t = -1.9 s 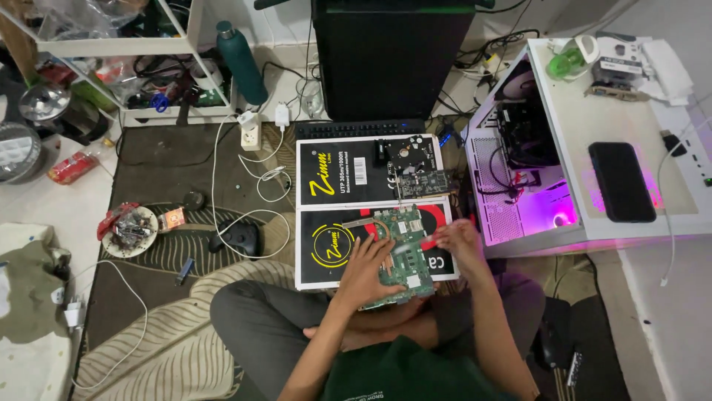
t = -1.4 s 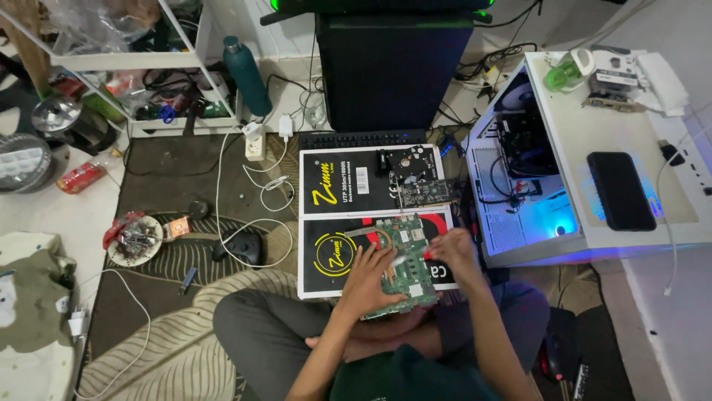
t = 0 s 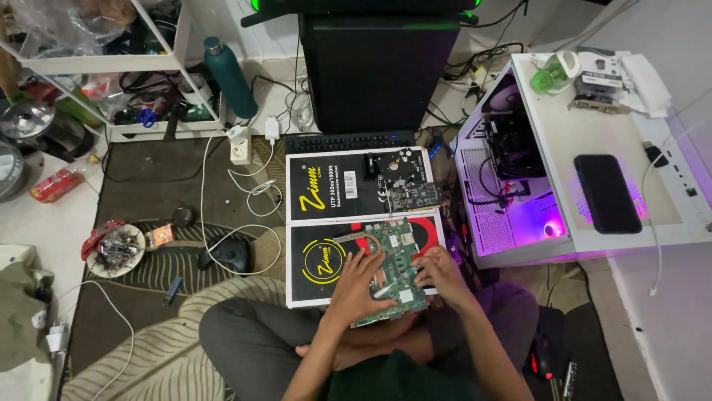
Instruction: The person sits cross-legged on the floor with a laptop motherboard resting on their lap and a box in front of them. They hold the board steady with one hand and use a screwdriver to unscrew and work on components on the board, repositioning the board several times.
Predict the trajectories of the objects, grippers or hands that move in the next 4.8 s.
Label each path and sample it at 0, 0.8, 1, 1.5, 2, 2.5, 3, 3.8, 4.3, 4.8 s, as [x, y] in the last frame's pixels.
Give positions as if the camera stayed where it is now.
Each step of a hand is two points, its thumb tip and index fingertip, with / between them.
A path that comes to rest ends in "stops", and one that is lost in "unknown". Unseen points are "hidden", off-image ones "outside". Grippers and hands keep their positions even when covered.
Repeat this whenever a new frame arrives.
thin clear-handled tool: [402, 275] [421, 249] [405, 267] [413, 250] [416, 247] [402, 266] [416, 246] [402, 267] [415, 247] [398, 272]
right hand: [425, 257]/[427, 255] [454, 237]/[452, 237] [430, 247]/[431, 247] [437, 235]/[437, 238] [447, 233]/[444, 235] [417, 251]/[417, 250] [445, 233]/[444, 232] [428, 243]/[427, 246] [445, 232]/[444, 234] [417, 249]/[417, 248]

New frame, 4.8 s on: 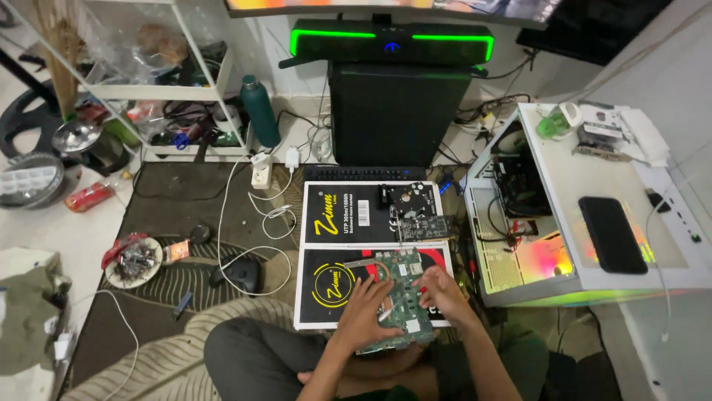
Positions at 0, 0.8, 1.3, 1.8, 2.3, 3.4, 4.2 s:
thin clear-handled tool: [403, 300] [418, 279] [406, 289] [422, 278] [402, 301] [422, 277] [415, 302]
left hand: [399, 334]/[392, 283] [400, 335]/[393, 283] [402, 336]/[394, 284] [400, 334]/[392, 282] [400, 333]/[390, 281] [405, 346]/[399, 283] [408, 352]/[399, 283]
right hand: [423, 278]/[423, 278] [445, 268]/[444, 268] [422, 283]/[422, 280] [448, 269]/[448, 269] [429, 283]/[427, 284] [451, 271]/[449, 270] [435, 280]/[436, 284]

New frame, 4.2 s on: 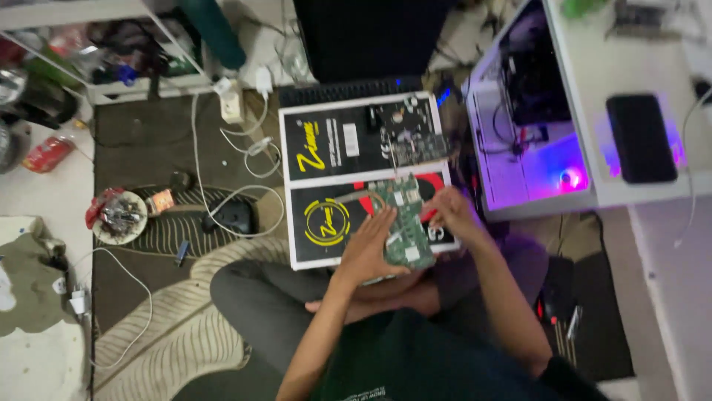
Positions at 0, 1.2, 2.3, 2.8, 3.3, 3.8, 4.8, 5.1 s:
thin clear-handled tool: [414, 223] [416, 219] [427, 188] [423, 177] [426, 186] [415, 202] [411, 228] [410, 222]
right hand: [434, 198]/[435, 202] [441, 197]/[441, 197] [456, 174]/[454, 178] [457, 163]/[456, 164] [463, 168]/[463, 170] [443, 187]/[446, 187] [436, 205]/[437, 206] [437, 202]/[438, 203]

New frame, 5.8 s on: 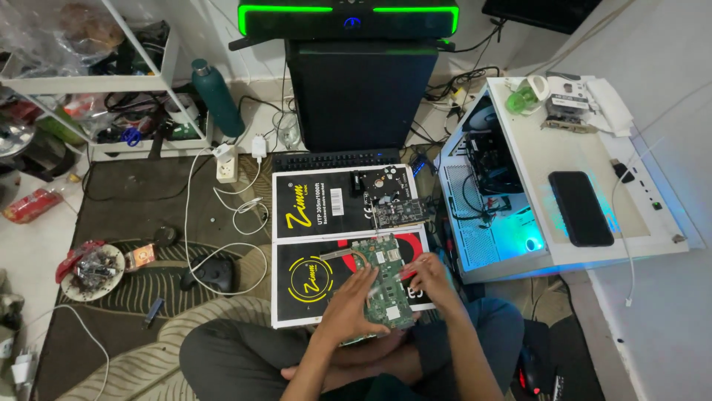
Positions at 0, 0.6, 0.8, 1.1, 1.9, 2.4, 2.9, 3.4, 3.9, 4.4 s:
thin clear-handled tool: [394, 280] [391, 288] [404, 270] [403, 265] [398, 274] [402, 271] [395, 281] [400, 272] [389, 285] [405, 269]
right hand: [416, 265]/[418, 262] [414, 272]/[414, 270] [431, 260]/[431, 259] [434, 253]/[435, 250] [423, 257]/[422, 259] [427, 257]/[427, 254] [420, 266]/[419, 266] [426, 257]/[424, 257] [412, 267]/[412, 266] [433, 254]/[433, 257]

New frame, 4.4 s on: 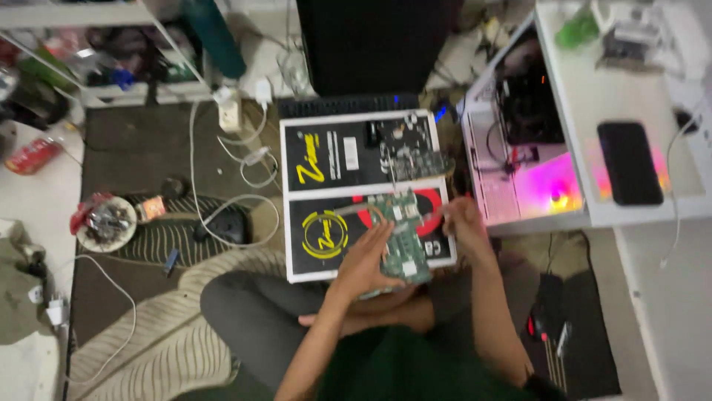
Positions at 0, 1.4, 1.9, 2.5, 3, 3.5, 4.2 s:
green laptop motherboard: [393, 242] [394, 244] [384, 249] [385, 248] [388, 246] [389, 254] [389, 263]
thin clear-handled tool: [421, 219] [406, 241] [421, 219] [417, 222] [417, 229] [402, 228] [417, 230]
left hand: [403, 289]/[392, 222] [406, 268]/[392, 224] [397, 270]/[385, 229] [397, 272]/[385, 229] [396, 271]/[387, 227] [400, 282]/[387, 233] [408, 309]/[391, 239]
right hand: [451, 204]/[450, 206] [426, 220]/[421, 226] [447, 204]/[446, 205] [444, 205]/[453, 204] [434, 216]/[435, 215] [421, 216]/[422, 210] [452, 214]/[449, 215]

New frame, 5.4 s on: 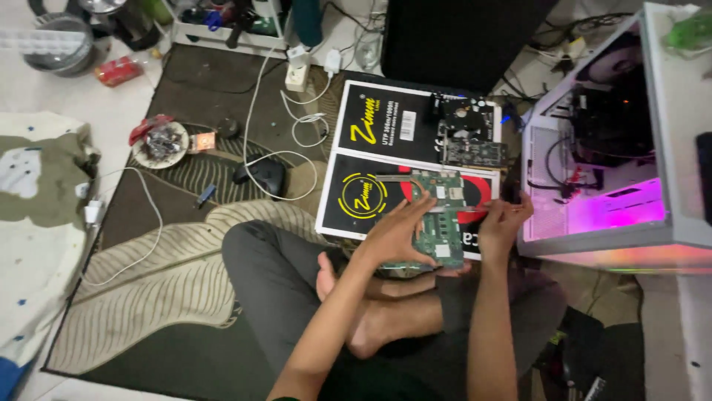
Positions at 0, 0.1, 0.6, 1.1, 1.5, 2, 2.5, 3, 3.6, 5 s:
left hand: [438, 271]/[437, 198] [437, 267]/[434, 195] [432, 263]/[433, 200] [436, 264]/[436, 204] [435, 264]/[436, 202] [437, 259]/[437, 200] [437, 260]/[437, 201] [440, 260]/[439, 203] stops
right hand: [497, 203]/[521, 194] [513, 203]/[535, 197] [504, 205]/[523, 198] [495, 205]/[514, 199] [504, 206]/[522, 201] [500, 203]/[517, 198] [497, 204]/[511, 200] [491, 204]/[509, 202] [500, 207]/[519, 202] [500, 204]/[514, 200]

